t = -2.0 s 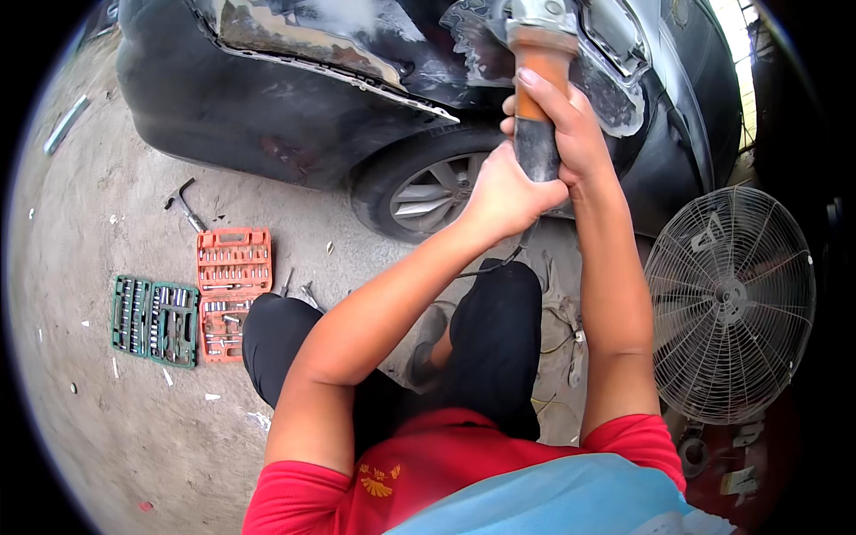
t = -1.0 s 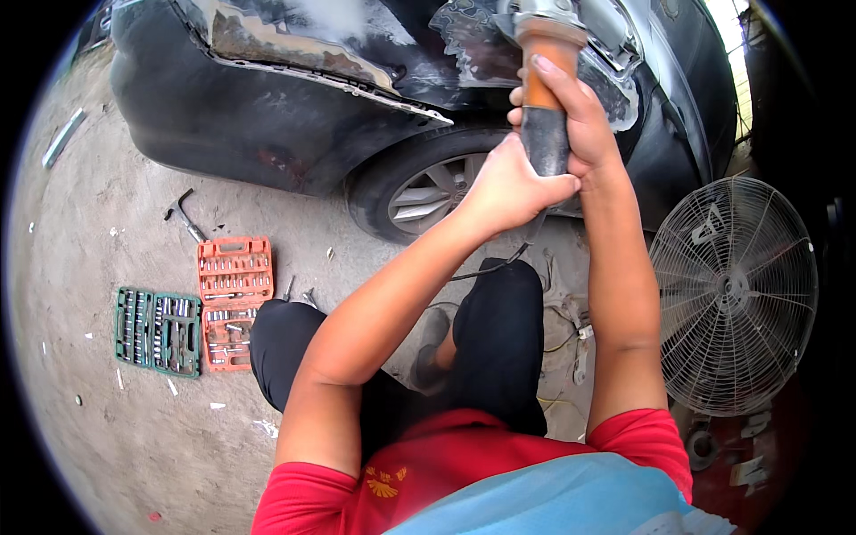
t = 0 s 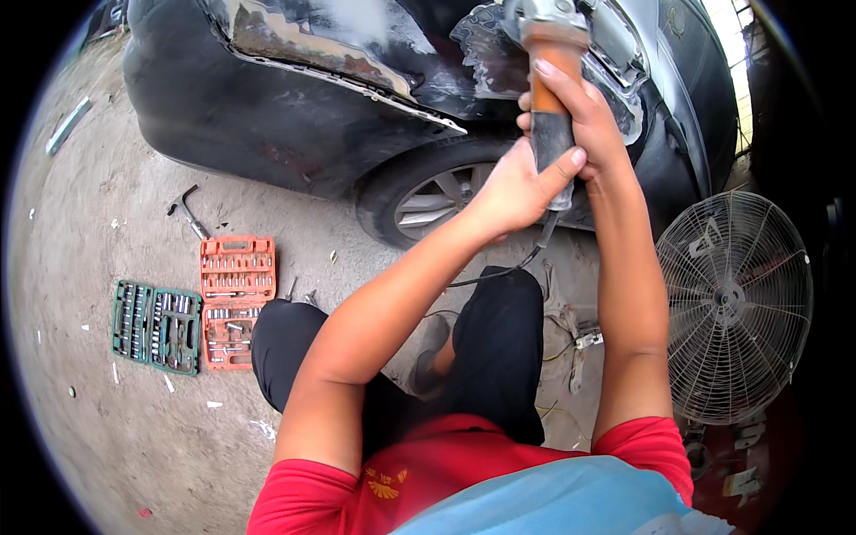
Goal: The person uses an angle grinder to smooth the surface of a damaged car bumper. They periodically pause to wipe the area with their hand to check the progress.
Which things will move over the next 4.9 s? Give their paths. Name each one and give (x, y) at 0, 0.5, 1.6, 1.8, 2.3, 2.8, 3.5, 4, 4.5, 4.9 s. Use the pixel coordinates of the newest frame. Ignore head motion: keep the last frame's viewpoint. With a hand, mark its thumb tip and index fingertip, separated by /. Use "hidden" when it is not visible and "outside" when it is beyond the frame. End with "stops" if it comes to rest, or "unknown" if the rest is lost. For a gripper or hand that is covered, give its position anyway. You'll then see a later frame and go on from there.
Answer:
orange angle grinder: (552, 84) (536, 69) (546, 87) (565, 112) (560, 112) (549, 109) (548, 104) (555, 114) (546, 102) (534, 103)
left hand: (580, 152)/(574, 149) (572, 134)/(573, 137) (572, 154)/(570, 157) (583, 180)/(578, 177) (582, 180)/(577, 176) (571, 179)/(567, 175) (565, 174)/(562, 173) (568, 185)/(564, 183) (565, 172)/(561, 167) (561, 171)/(553, 161)
right hand: (542, 66)/(530, 80) (522, 48)/(513, 65) (536, 66)/(522, 80) (556, 94)/(545, 104) (553, 95)/(539, 108) (540, 91)/(527, 105) (543, 85)/(527, 96) (546, 96)/(532, 109) (540, 81)/(526, 93) (525, 83)/(515, 98)

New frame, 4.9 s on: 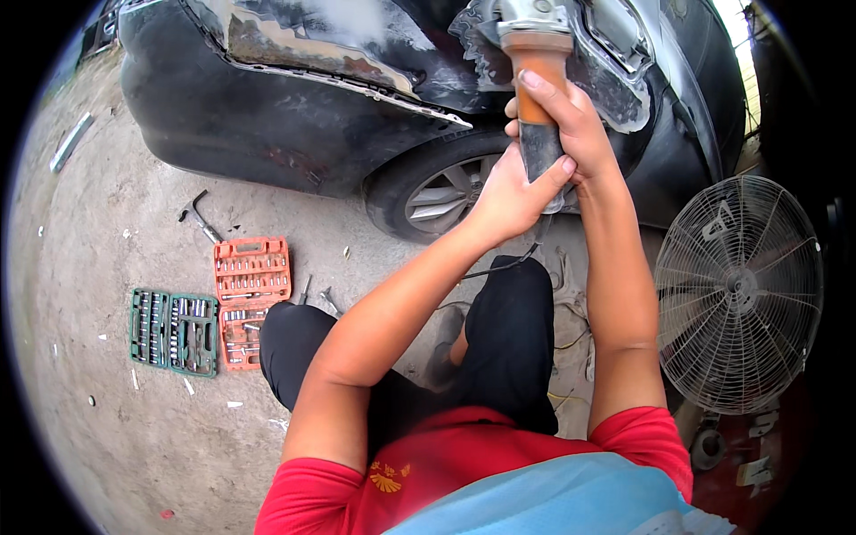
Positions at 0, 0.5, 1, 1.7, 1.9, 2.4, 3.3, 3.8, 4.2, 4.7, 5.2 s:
orange angle grinder: (539, 94) (538, 100) (551, 108) (548, 104) (528, 115) (542, 105) (509, 131) (525, 131) (544, 126) (538, 78) (522, 84)
left hand: (569, 163)/(561, 152) (568, 171)/(563, 162) (566, 179)/(563, 176) (562, 177)/(558, 171) (558, 181)/(553, 172) (558, 177)/(555, 170) (539, 191)/(532, 175) (552, 192)/(544, 182) (560, 197)/(551, 181) (562, 150)/(558, 144) (562, 153)/(555, 138)
right hand: (529, 75)/(520, 89) (528, 82)/(518, 94) (540, 91)/(527, 103) (535, 86)/(524, 100) (513, 99)/(510, 108) (530, 87)/(520, 99) (494, 120)/(494, 121) (515, 116)/(510, 120) (539, 111)/(527, 118) (532, 63)/(515, 73) (510, 69)/(501, 80)

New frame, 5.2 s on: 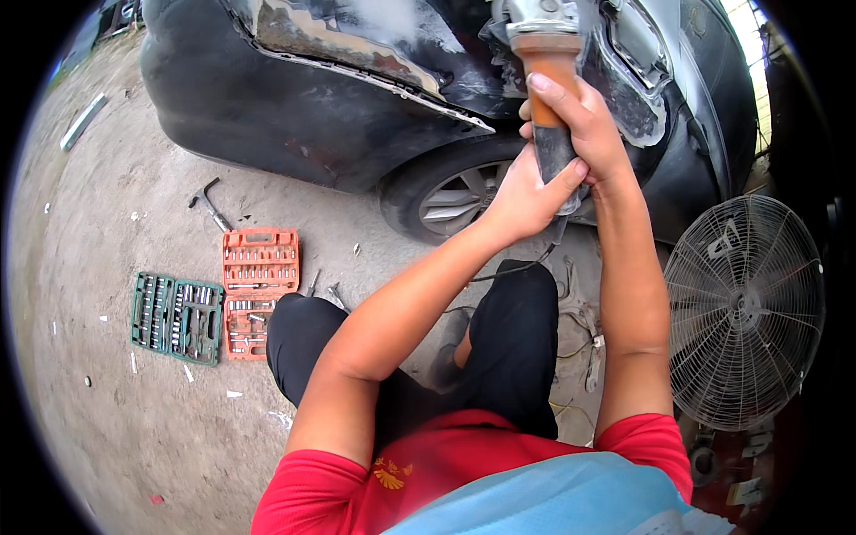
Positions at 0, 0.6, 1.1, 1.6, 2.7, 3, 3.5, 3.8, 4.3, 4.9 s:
orange angle grinder: (551, 95) (564, 106) (535, 107) (551, 108) (556, 105) (551, 88) (565, 100) (567, 96) (558, 94) (538, 81)
left hand: (586, 164)/(578, 149) (579, 177)/(567, 161) (560, 176)/(551, 164) (573, 183)/(558, 166) (576, 181)/(561, 162) (574, 159)/(564, 149) (576, 176)/(567, 163) (577, 174)/(563, 155) (568, 170)/(558, 160) (562, 150)/(552, 137)
right hand: (542, 80)/(531, 89) (559, 88)/(544, 100) (527, 91)/(513, 101) (546, 89)/(529, 101) (554, 87)/(534, 100) (548, 69)/(528, 81) (560, 83)/(541, 94) (563, 81)/(544, 88) (547, 79)/(530, 85) (531, 60)/(516, 70)

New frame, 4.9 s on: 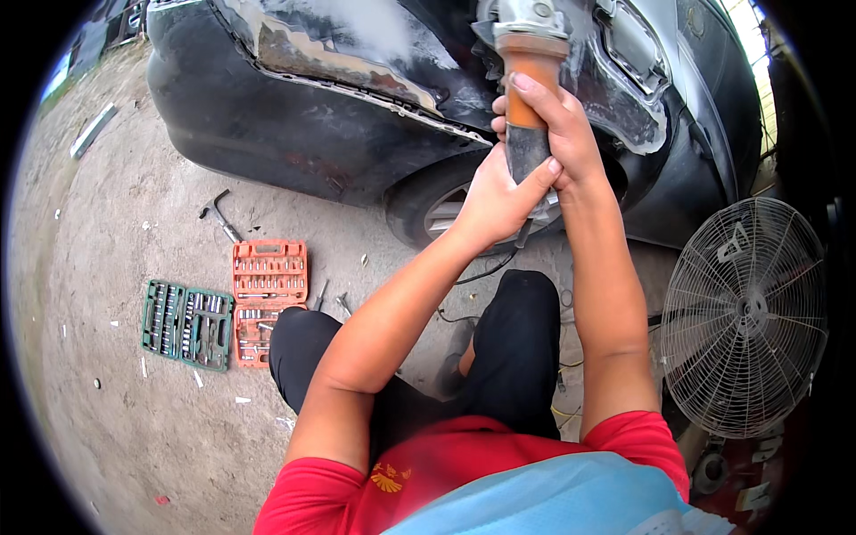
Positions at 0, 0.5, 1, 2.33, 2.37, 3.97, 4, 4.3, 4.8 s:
orange angle grinder: (530, 95) (551, 87) (519, 72) (554, 88) (559, 92) (456, 103) (457, 83) (471, 130) (457, 93)
left hand: (555, 163)/(546, 150) (558, 161)/(554, 160) (551, 140)/(545, 138) (561, 163)/(556, 160) (562, 169)/(556, 164) (468, 171)/(453, 181) (467, 155)/(452, 170) (485, 205)/(467, 204) (468, 162)/(455, 178)
right hand: (520, 75)/(508, 85) (542, 70)/(528, 80) (503, 51)/(494, 66) (542, 66)/(524, 77) (545, 73)/(527, 83) (448, 95)/(428, 98) (449, 75)/(427, 82) (467, 125)/(449, 126) (463, 83)/(434, 88)

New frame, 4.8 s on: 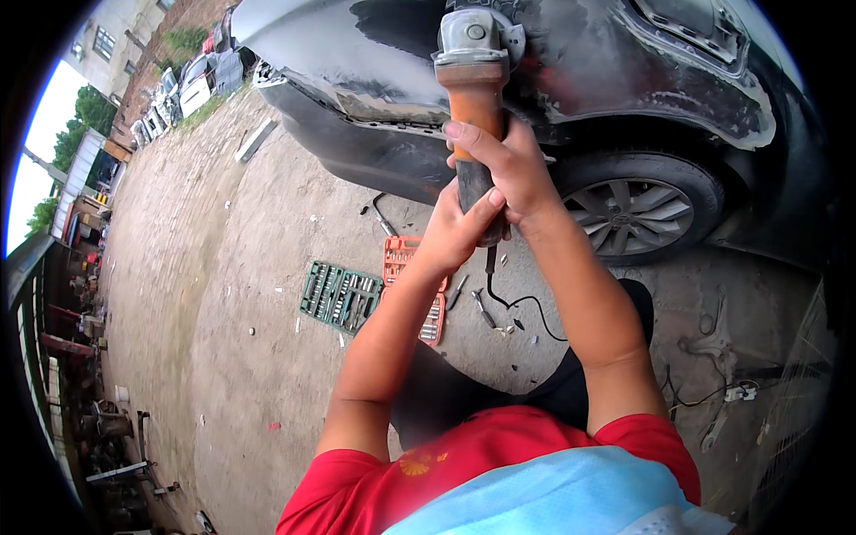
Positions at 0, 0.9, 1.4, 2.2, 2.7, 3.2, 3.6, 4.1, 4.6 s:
orange angle grinder: (475, 127) (482, 158) (487, 126) (470, 161) (486, 135) (535, 175) (560, 133) (549, 114) (560, 111)
left hand: (498, 190)/(507, 201) (509, 221)/(515, 227) (503, 197)/(509, 207) (489, 221)/(491, 226) (501, 206)/(509, 212) (549, 242)/(558, 237) (583, 205)/(588, 200) (573, 188)/(588, 183) (593, 188)/(605, 183)
right hand: (452, 128)/(456, 127) (459, 159)/(464, 155) (467, 127)/(467, 130) (449, 160)/(450, 158) (465, 138)/(469, 145) (511, 175)/(519, 168) (539, 131)/(542, 125) (525, 112)/(537, 114) (537, 106)/(546, 107)

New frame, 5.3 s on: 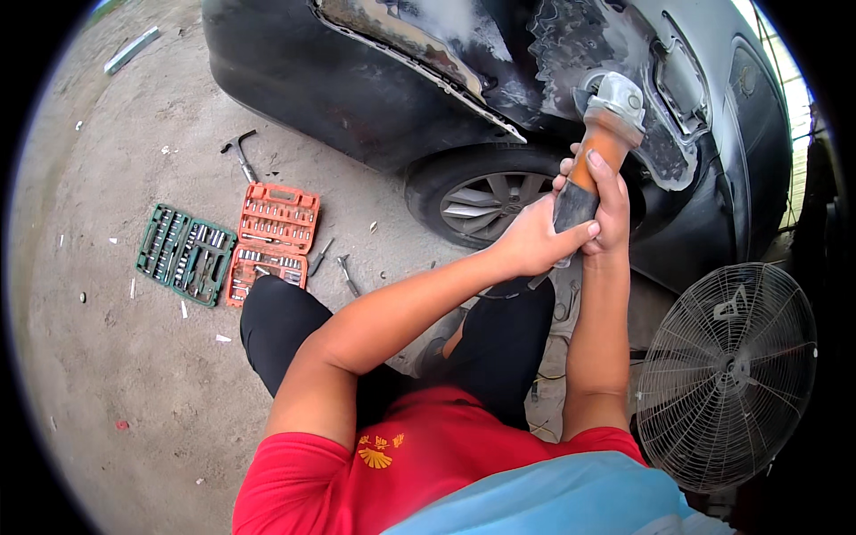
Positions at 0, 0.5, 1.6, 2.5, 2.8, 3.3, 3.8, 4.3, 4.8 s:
orange angle grinder: (597, 160) (579, 158) (585, 159) (545, 264) (560, 269) (575, 276) (584, 278) (583, 282) (576, 278)
left hand: (592, 226)/(582, 214) (580, 222)/(574, 207) (588, 231)/(585, 217) (505, 308)/(495, 266) (513, 306)/(509, 270) (530, 308)/(541, 270) (522, 297)/(533, 274) (514, 306)/(524, 281) (502, 310)/(512, 286)
right hand: (594, 153)/(576, 148) (573, 149)/(560, 144) (585, 157)/(566, 146) (548, 280)/(540, 257) (570, 283)/(563, 260) (578, 273)/(571, 257) (587, 277)/(580, 260) (588, 285)/(580, 261) (577, 285)/(568, 258)

